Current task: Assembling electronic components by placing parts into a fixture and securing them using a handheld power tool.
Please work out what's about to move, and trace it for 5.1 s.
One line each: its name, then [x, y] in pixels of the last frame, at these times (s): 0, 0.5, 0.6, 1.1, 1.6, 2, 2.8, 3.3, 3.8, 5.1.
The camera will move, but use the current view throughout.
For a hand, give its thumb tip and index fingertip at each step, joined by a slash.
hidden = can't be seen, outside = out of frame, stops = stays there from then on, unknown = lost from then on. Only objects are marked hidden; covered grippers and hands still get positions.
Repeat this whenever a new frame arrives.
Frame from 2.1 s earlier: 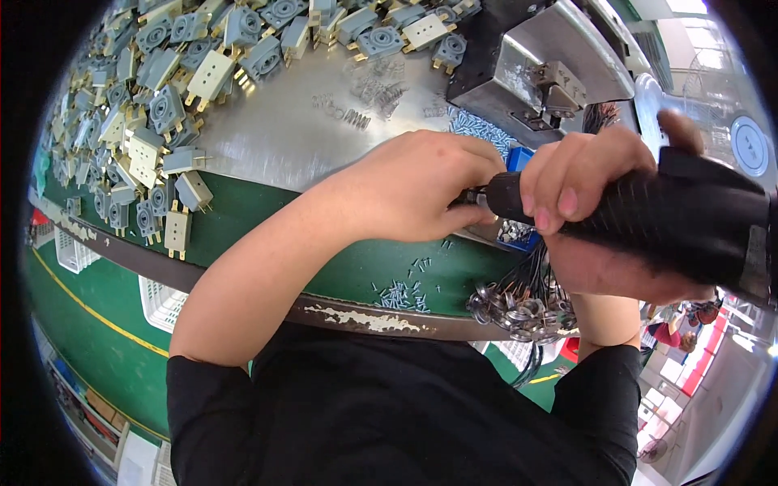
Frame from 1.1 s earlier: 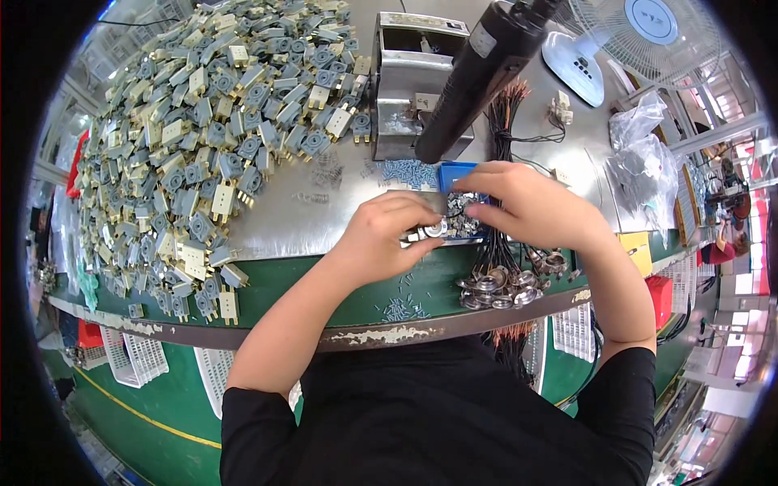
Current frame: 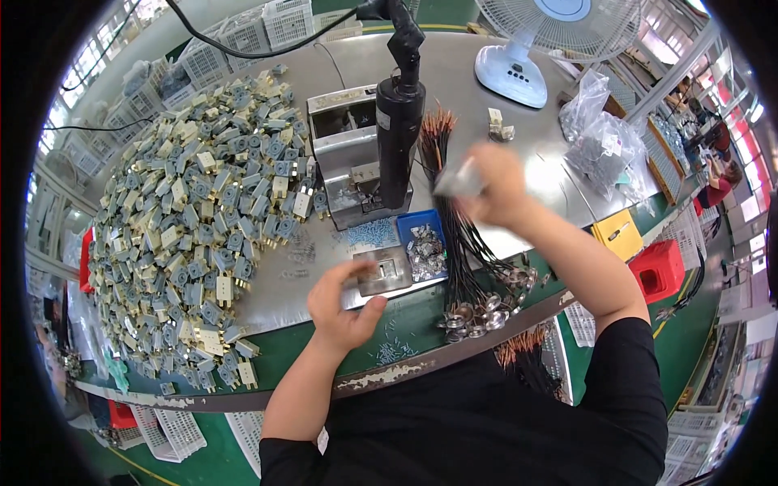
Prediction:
assembled thermostat with black lead: [459, 180] [453, 99] [455, 101] [465, 115] [465, 115] [465, 115] hidden hidden hidden hidden
metal disc with black capillary lead: hidden hidden hidden hidden [493, 186] [368, 265] [346, 258] [364, 266] [363, 287] [360, 256]
left hand: [382, 285]/[364, 266] [401, 310]/[404, 303] [389, 300]/[401, 295] [417, 308]/[412, 294] [434, 312]/[410, 252] [358, 274]/[366, 283] [352, 269]/[353, 250] [363, 273]/[379, 249] [378, 319]/[364, 281] [368, 268]/[379, 256]
right hand: [442, 186]/[448, 168] [457, 97]/[474, 106] [464, 94]/[477, 98] [451, 238]/[471, 242] [444, 198]/[451, 214] [387, 277]/[384, 253] [385, 259]/[378, 250] [385, 255]/[387, 251] [381, 276]/[386, 266] [388, 249]/[367, 241]

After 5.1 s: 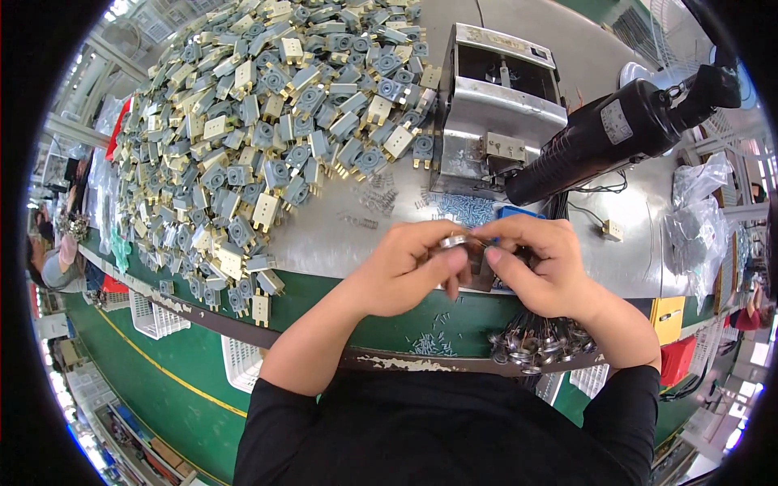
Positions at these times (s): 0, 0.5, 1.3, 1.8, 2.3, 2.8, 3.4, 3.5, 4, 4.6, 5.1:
metal disc with black capillary lead: [455, 242] [453, 234] [456, 247] [463, 245] [479, 299] [505, 299] [514, 313] [513, 316] [517, 319] [502, 305] [520, 292]
gray and cream thermostat body: hidden hidden hidden hidden [300, 133] [383, 196] [427, 231] [439, 236] [466, 265] stops
left hand: [458, 259]/[473, 247] [466, 247]/[463, 229] [462, 253]/[468, 269] [467, 247]/[469, 254] [324, 144]/[299, 137] [363, 202]/[377, 156] [440, 243]/[441, 191] [452, 253]/[448, 207] [467, 277]/[474, 256] [429, 231]/[431, 222] [453, 234]/[471, 216]
right hand: [494, 253]/[474, 233] [488, 266]/[469, 237] [493, 255]/[469, 233] [499, 267]/[476, 223] [517, 268]/[519, 253] [530, 260]/[533, 251] [531, 256]/[525, 250] [531, 258]/[525, 251] [530, 258]/[523, 250] [530, 277]/[515, 267] [537, 305]/[533, 289]

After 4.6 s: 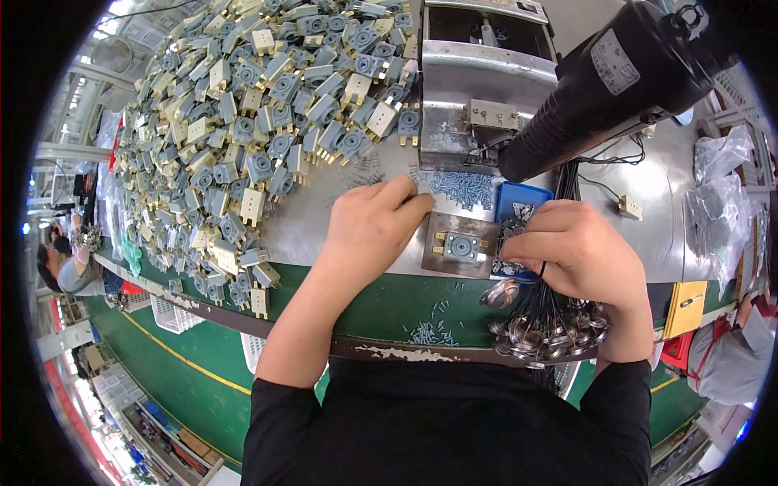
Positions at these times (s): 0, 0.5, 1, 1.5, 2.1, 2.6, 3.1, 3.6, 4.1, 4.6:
metal disc with black capillary lead: [501, 294] [517, 282] [511, 214] [482, 226] [469, 240] [466, 244] stops
small coil spring: hidden [453, 211] [472, 245] hidden hidden hidden hidden hidden hidden hidden
left hand: [423, 212]/[424, 203] [444, 216]/[462, 195] [459, 258]/[468, 239] [463, 258]/[462, 234] [466, 256]/[471, 226] [465, 261]/[474, 233] [464, 261]/[474, 231] [470, 261]/[475, 232] [470, 258]/[469, 226] [466, 259]/[475, 232]
right hand: [533, 262]/[514, 251] [536, 298]/[532, 278] [528, 228]/[516, 220] [511, 234]/[504, 221] [501, 243]/[496, 240] [503, 252]/[495, 248] [515, 248]/[493, 235] [509, 233]/[489, 219] [492, 233]/[484, 210] [521, 239]/[512, 228]

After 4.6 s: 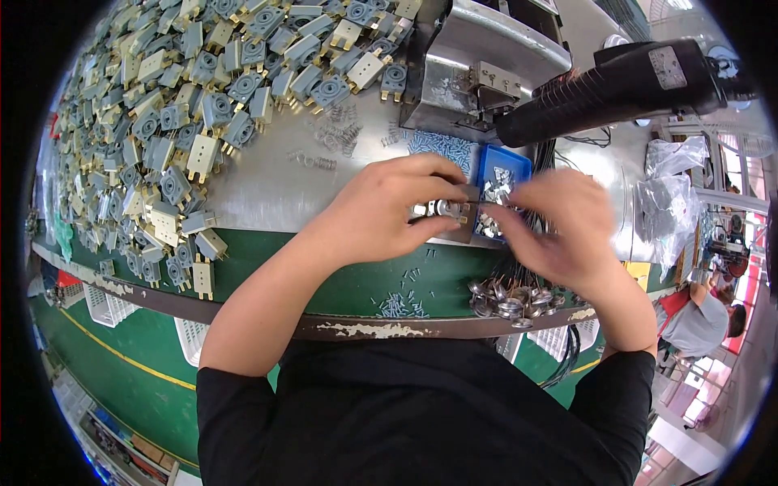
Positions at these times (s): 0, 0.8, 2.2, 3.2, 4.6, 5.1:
black electric screwdriver: [608, 91] [644, 64] [631, 178] [610, 214] [631, 56] [631, 128]
right hand: [516, 204]/[517, 191] [745, 135]/outside [720, 280]/[602, 49] [680, 348]/[573, 105] [729, 110]/outside [756, 207]/outside

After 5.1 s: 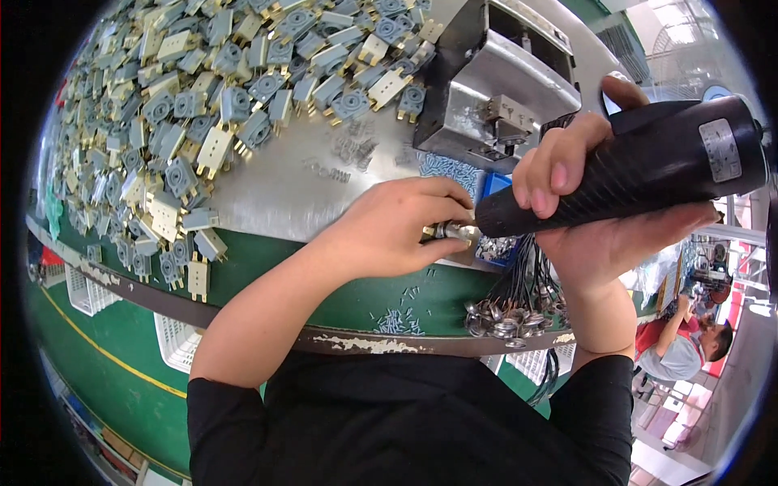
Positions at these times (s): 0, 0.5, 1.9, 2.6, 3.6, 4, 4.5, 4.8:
black electric screwdriver: [626, 168] [609, 186] [626, 134] [613, 130] stops
metal disc with black capillary lead: [452, 230] [455, 231] [452, 227] [452, 247] [652, 125] hidden hidden hidden
gray and cream thermostat body: [444, 231] [448, 233] [443, 228] [440, 249] [659, 121] hidden hidden hidden
bundle of black leads with metal discs: [517, 282] [517, 282] [517, 282] [517, 282] [517, 282] [517, 282] [517, 282] [551, 268]
left hand: [455, 245]/[462, 222] [460, 247]/[461, 222] [452, 249]/[475, 217] [453, 265]/[464, 246] [457, 291]/[460, 245] [459, 303]/[463, 282] [464, 305]/[467, 287] [479, 301]/[484, 284]
right hand: [731, 236]/[586, 54] [693, 289]/[568, 73] [697, 170]/[598, 66] [494, 276]/[489, 235] [664, 134]/[640, 126] [589, 83]/[577, 88] [570, 191]/[565, 185] [538, 237]/[534, 218]

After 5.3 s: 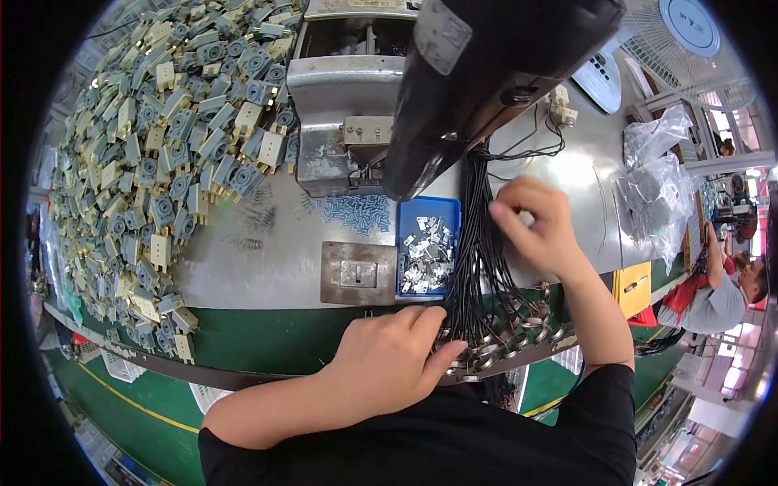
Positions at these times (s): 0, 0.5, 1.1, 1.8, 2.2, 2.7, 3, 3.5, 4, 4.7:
bundle of black leads with metal discs: [484, 253] [488, 260] [484, 260] [477, 259] [472, 259] [462, 248] [460, 248] [465, 263] [466, 271] [480, 266]
left hand: [449, 347]/[438, 319] [473, 382]/[457, 343] [453, 315]/[434, 280] [470, 228]/[459, 223] [451, 216]/[449, 204] [457, 198]/[436, 196] [464, 194]/[443, 192] [454, 209]/[449, 212] [455, 215]/[448, 217] [455, 208]/[447, 203]
right hand: [496, 213]/[497, 206] [486, 188]/[503, 193] [481, 211]/[502, 214] [477, 207]/[499, 210] [474, 208]/[487, 209] [471, 203]/[483, 202] [473, 203]/[480, 201] [489, 240]/[482, 219] [486, 259]/[479, 244] [506, 270]/[502, 248]

